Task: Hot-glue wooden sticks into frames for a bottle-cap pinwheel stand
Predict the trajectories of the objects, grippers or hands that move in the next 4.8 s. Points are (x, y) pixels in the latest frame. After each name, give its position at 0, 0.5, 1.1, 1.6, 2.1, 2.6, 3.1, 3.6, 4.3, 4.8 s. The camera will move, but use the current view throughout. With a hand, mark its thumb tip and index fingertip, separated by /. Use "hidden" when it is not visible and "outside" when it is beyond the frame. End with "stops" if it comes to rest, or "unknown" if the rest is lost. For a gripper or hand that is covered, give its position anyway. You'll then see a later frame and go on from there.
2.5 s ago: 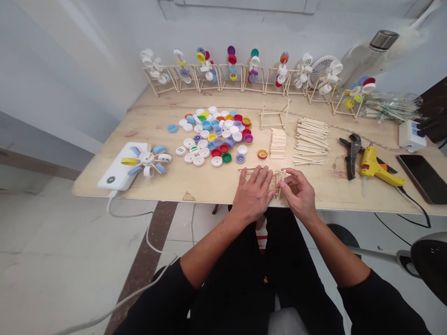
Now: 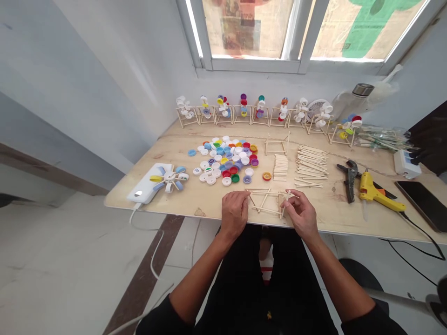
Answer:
left hand: (245, 200)/(251, 195) (244, 201)/(250, 196) (247, 200)/(248, 200) (241, 200)/(241, 207) (242, 199)/(243, 204) (248, 202)/(253, 199) stops
right hand: (285, 203)/(287, 192) (284, 204)/(286, 192) (283, 204)/(286, 192) (288, 209)/(291, 193) (291, 211)/(289, 206) (289, 211)/(286, 209) (288, 212)/(286, 211) (286, 211)/(285, 210) (285, 208)/(285, 213) (288, 207)/(288, 211)

